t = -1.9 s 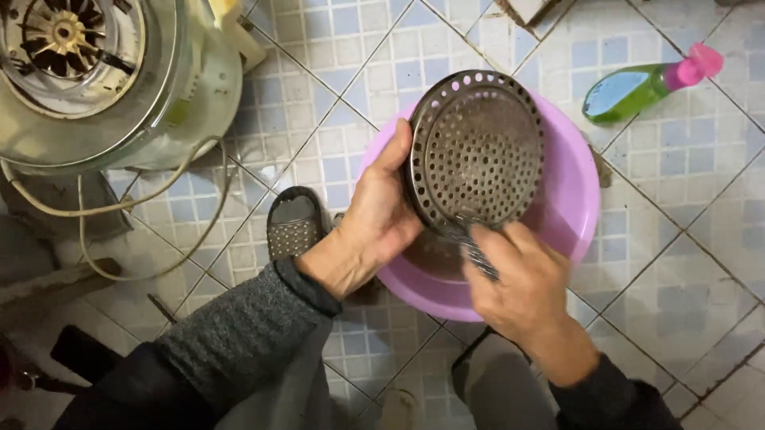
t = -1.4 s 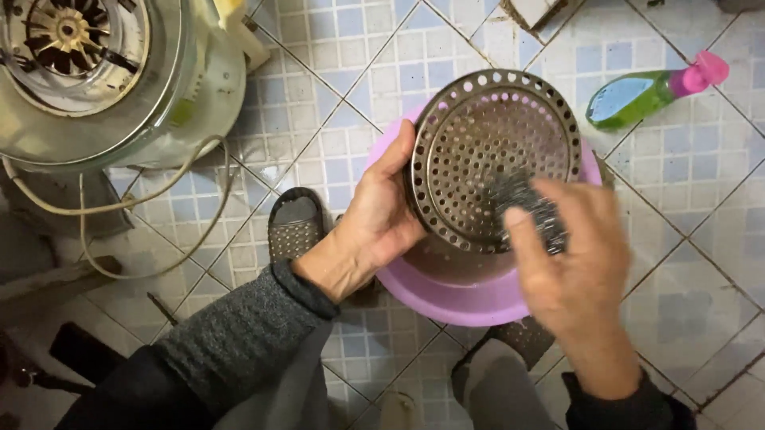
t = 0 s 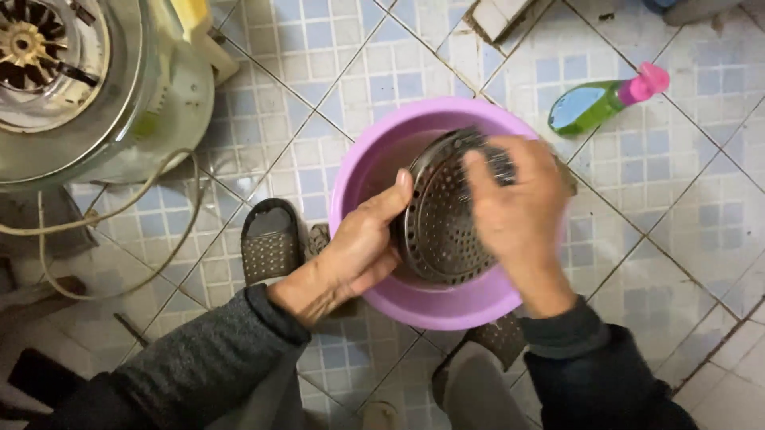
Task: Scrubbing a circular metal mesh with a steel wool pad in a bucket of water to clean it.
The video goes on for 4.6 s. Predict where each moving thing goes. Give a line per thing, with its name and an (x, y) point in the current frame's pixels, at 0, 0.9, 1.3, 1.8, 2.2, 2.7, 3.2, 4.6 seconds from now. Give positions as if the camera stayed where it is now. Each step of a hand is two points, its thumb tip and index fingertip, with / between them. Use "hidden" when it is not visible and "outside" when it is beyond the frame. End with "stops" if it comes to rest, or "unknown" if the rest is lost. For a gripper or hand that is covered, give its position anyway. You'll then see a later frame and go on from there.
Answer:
round perforated metal mesh plate: (460, 209) (463, 238) (452, 232) (456, 234) (450, 242) (450, 241) (453, 239) (448, 247)
steel wool scouring pad: (490, 161) (551, 220) (516, 208) (456, 228) (485, 202) (488, 198) (519, 191) (467, 208)
left hand: (415, 169)/(448, 179) (426, 252)/(441, 203) (434, 250)/(441, 211) (444, 270)/(454, 225) (440, 269)/(451, 223) (444, 265)/(453, 219) (431, 264)/(451, 214) (472, 225)/(473, 200)
right hand: (470, 156)/(485, 150) (547, 209)/(568, 197) (503, 205)/(518, 187) (441, 218)/(441, 217) (476, 193)/(482, 195) (476, 188)/(482, 187) (503, 184)/(510, 174) (453, 198)/(451, 190)

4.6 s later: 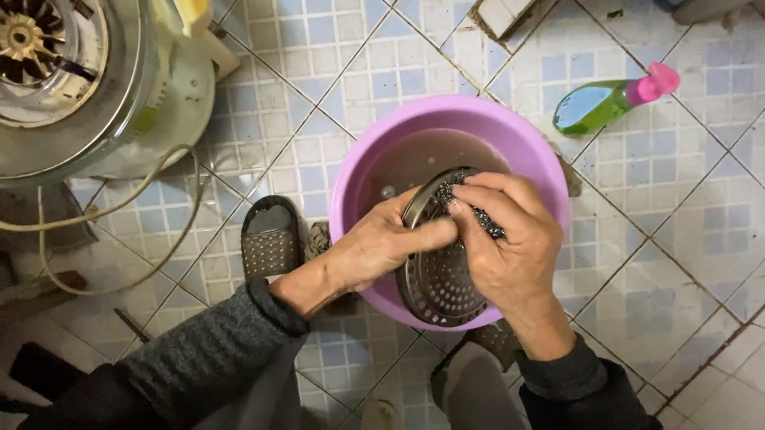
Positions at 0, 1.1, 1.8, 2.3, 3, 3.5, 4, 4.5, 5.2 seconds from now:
round perforated metal mesh plate: (449, 248) (455, 214) (455, 212) (454, 214) (451, 208) (450, 218) (452, 218) (455, 211) (467, 227)
steel wool scouring pad: (470, 209) (450, 238) (445, 247) (451, 230) (442, 250) (459, 213) (423, 247) (554, 232) (565, 221)
left hand: (474, 227)/(476, 201) (435, 158)/(452, 193) (436, 169)/(446, 184) (422, 157)/(437, 176) (420, 151)/(430, 167) (410, 159)/(423, 175) (421, 155)/(431, 175) (384, 146)/(416, 165) (430, 256)/(439, 223)
right hand: (455, 198)/(453, 190) (433, 214)/(436, 218) (430, 230)/(431, 229) (427, 205)/(432, 209) (426, 235)/(426, 248) (439, 187)/(441, 201) (409, 224)/(407, 232) (561, 208)/(569, 200) (539, 204)/(550, 182)

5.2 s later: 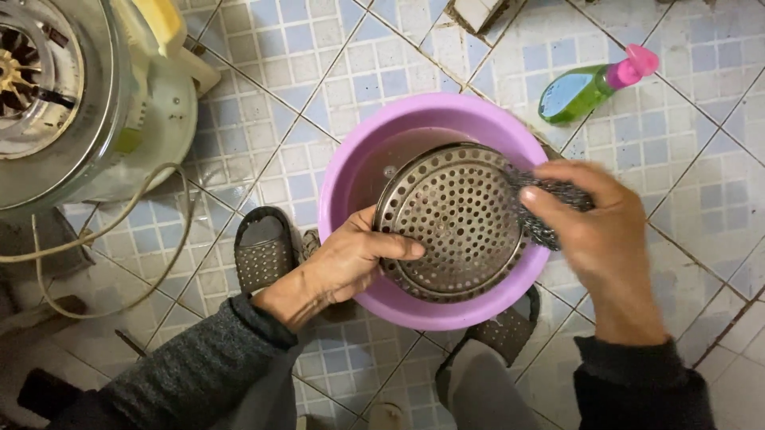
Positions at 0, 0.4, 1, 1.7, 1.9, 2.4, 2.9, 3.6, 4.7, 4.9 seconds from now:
round perforated metal mesh plate: (453, 222) (451, 241) (445, 231) (437, 240) (443, 238) (442, 248) (443, 201) (436, 196) (433, 212) (436, 219)
steel wool scouring pad: (551, 209) (479, 211) (501, 184) (471, 209) (492, 201) (464, 214) (564, 203) (535, 209) (538, 232) (539, 243)
left hand: (418, 255)/(425, 220) (441, 277)/(439, 247) (438, 259)/(435, 230) (436, 266)/(432, 228) (446, 243)/(445, 218) (439, 270)/(444, 242) (399, 226)/(402, 186) (391, 211)/(394, 191) (399, 219)/(388, 182) (389, 206)/(408, 197)
right hand: (524, 193)/(533, 170) (457, 188)/(457, 201) (492, 169)/(494, 172) (448, 188)/(448, 193) (475, 182)/(476, 186) (437, 196)/(441, 200) (570, 180)/(578, 167) (531, 218)/(536, 167) (518, 215)/(515, 169) (517, 235)/(518, 195)

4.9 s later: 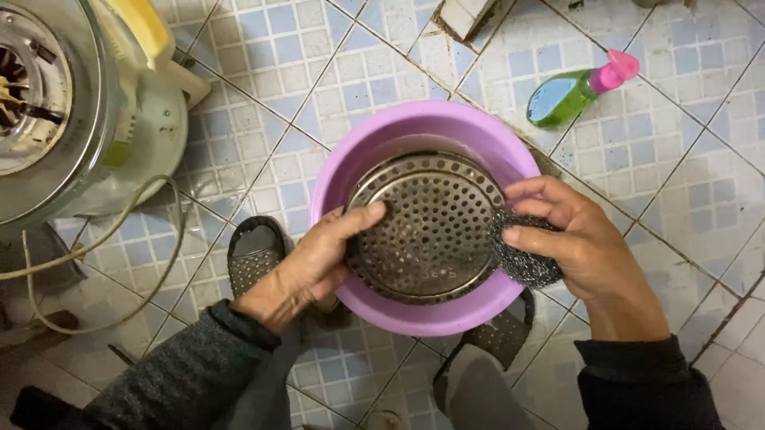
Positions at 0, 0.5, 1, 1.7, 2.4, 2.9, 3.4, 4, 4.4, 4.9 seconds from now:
round perforated metal mesh plate: (424, 226) (425, 245) (435, 247) (434, 252) (431, 251) (436, 243) (431, 243) (413, 230) (416, 215) (418, 217)
steel wool scouring pad: (527, 247) (509, 231) (487, 214) (467, 226) (473, 211) (526, 216) (506, 240) (484, 226) (423, 244) (407, 254)
left hand: (377, 214)/(397, 204) (406, 244)/(437, 213) (427, 260)/(441, 208) (448, 264)/(455, 203) (440, 260)/(449, 202) (409, 248)/(427, 190) (389, 185)/(426, 193) (400, 184)/(384, 218) (397, 158)/(427, 194) (386, 164)/(416, 183)
right hand: (505, 240)/(505, 200) (492, 222)/(487, 204) (477, 202)/(474, 201) (453, 210)/(450, 223) (459, 202)/(464, 211) (508, 195)/(518, 190) (491, 220)/(496, 213) (489, 199)/(497, 188) (430, 215)/(439, 198) (377, 286)/(399, 219)

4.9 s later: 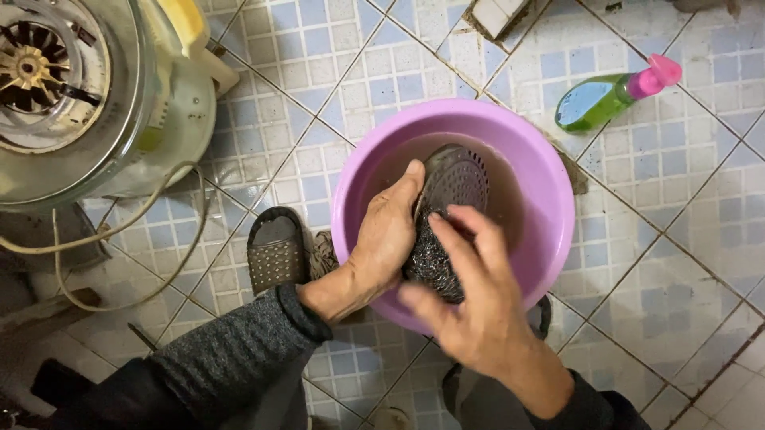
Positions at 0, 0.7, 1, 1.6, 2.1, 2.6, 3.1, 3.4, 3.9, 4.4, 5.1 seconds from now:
round perforated metal mesh plate: (448, 217) (439, 236) (441, 234) (454, 217) (466, 228) (467, 235) (470, 243) (464, 240) stops
steel wool scouring pad: (436, 254) (461, 204) (459, 206) (560, 220) (543, 222) (466, 232) (511, 207) (500, 205) (491, 217) (503, 205) (468, 239)
left hand: (421, 162)/(448, 183) (449, 167)/(467, 205) (448, 164)/(468, 200) (385, 153)/(428, 164) (410, 182)/(452, 193) (453, 245)/(453, 215) (471, 268)/(470, 229) (473, 276)/(467, 251) (461, 276)/(460, 243) (457, 278)/(458, 229) (459, 265)/(463, 195)
right hand: (404, 285)/(430, 219) (449, 205)/(454, 185) (443, 208)/(446, 192) (572, 208)/(575, 187) (550, 217)/(547, 183) (458, 236)/(455, 208) (502, 195)/(504, 189) (495, 195)/(494, 189) (474, 201)/(476, 198) (494, 199)/(493, 179) (457, 221)/(452, 216)

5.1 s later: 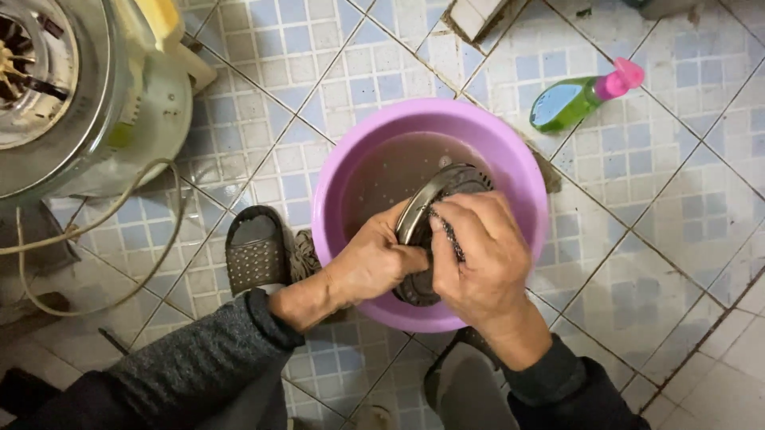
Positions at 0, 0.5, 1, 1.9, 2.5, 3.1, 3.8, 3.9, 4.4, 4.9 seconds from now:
round perforated metal mesh plate: (442, 234) (447, 225) (448, 227) (438, 223) (443, 217) (437, 231) (460, 227) (461, 227) (448, 231) (441, 242)
steel wool scouring pad: (448, 233) (486, 209) (486, 213) (447, 233) (492, 204) (471, 225) (534, 216) (538, 217) (482, 229) (478, 242)
left hand: (440, 259)/(443, 190) (439, 274)/(457, 224) (439, 269)/(463, 243) (441, 257)/(456, 239) (421, 272)/(443, 260) (425, 274)/(439, 267) (433, 266)/(434, 272) (434, 264)/(431, 273) (447, 264)/(436, 280) (422, 269)/(430, 276)
right hand: (437, 215)/(432, 211) (471, 188)/(471, 180) (467, 197)/(471, 186) (432, 233)/(432, 215) (483, 186)/(477, 178) (467, 198)/(455, 201) (527, 192)/(520, 161) (530, 196)/(528, 160) (473, 215)/(465, 215) (464, 219)/(467, 234)

